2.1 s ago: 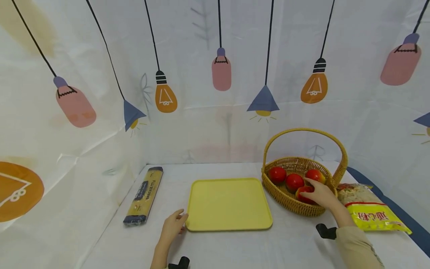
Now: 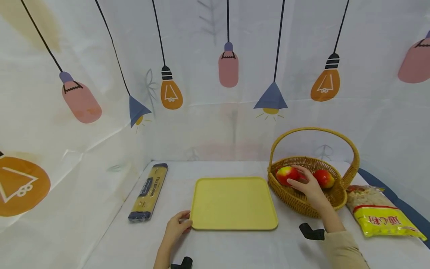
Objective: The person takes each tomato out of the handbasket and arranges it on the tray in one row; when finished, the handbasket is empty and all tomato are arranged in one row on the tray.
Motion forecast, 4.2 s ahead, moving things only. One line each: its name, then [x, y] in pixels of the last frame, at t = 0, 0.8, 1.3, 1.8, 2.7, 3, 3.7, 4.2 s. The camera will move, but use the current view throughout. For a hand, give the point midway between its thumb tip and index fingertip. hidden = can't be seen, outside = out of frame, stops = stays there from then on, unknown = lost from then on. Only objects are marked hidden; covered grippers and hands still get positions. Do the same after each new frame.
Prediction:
red and yellow tomato: [288, 176] [246, 179] [227, 181] [213, 184] [208, 185] stops
right hand: [293, 174] [251, 179] [232, 181] [216, 183] [210, 187] [210, 187] [213, 185] [222, 183]

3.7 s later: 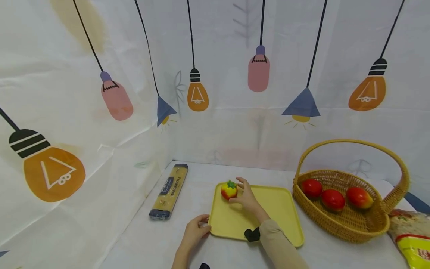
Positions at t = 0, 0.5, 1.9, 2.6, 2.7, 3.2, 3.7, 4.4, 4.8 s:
red and yellow tomato: [333, 200] [333, 200] [333, 200] [333, 200] [333, 200] [333, 199] [332, 198] [332, 190] [325, 186]
right hand: [234, 190] [243, 189] [308, 187] [335, 186] [336, 186] [336, 189] [335, 197] [335, 188] [329, 183]

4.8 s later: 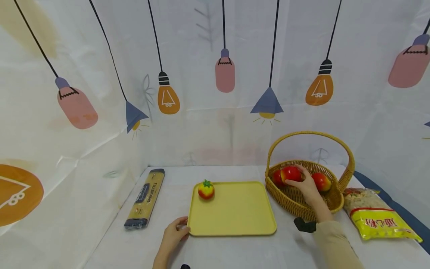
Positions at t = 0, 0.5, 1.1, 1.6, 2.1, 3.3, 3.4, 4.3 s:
red and yellow tomato: [291, 176] [274, 178] [255, 181] [240, 183] [234, 186] [221, 190] stops
right hand: [294, 173] [278, 176] [257, 179] [245, 181] [238, 186] [224, 192] [225, 191] [228, 186]

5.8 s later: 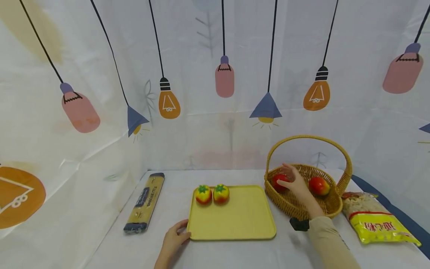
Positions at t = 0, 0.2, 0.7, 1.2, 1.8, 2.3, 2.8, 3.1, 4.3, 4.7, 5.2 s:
red and yellow tomato: [280, 182] [280, 182] [280, 182] [281, 181] [281, 181] [287, 181] [287, 178] [283, 178] [263, 183] [252, 187] [245, 190]
right hand: [284, 173] [284, 173] [284, 173] [280, 176] [281, 182] [286, 183] [287, 176] [285, 176] [267, 184] [256, 186] [247, 189]

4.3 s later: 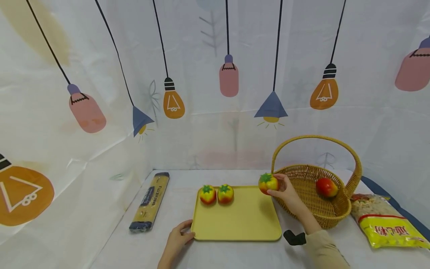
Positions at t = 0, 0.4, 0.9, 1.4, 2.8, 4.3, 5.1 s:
red and yellow tomato: [268, 184] [256, 187] [249, 191] [246, 192] stops
right hand: [272, 185] [261, 186] [252, 189] [249, 192] [247, 192] [289, 180] [312, 168]

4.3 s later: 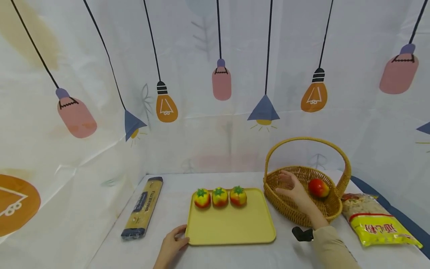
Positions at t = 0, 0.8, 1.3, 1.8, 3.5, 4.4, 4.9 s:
red and yellow tomato: [318, 188] [318, 188] [318, 188] [318, 188] hidden [286, 178] [273, 183]
right hand: [282, 181] [304, 169] [310, 164] [312, 166] unknown

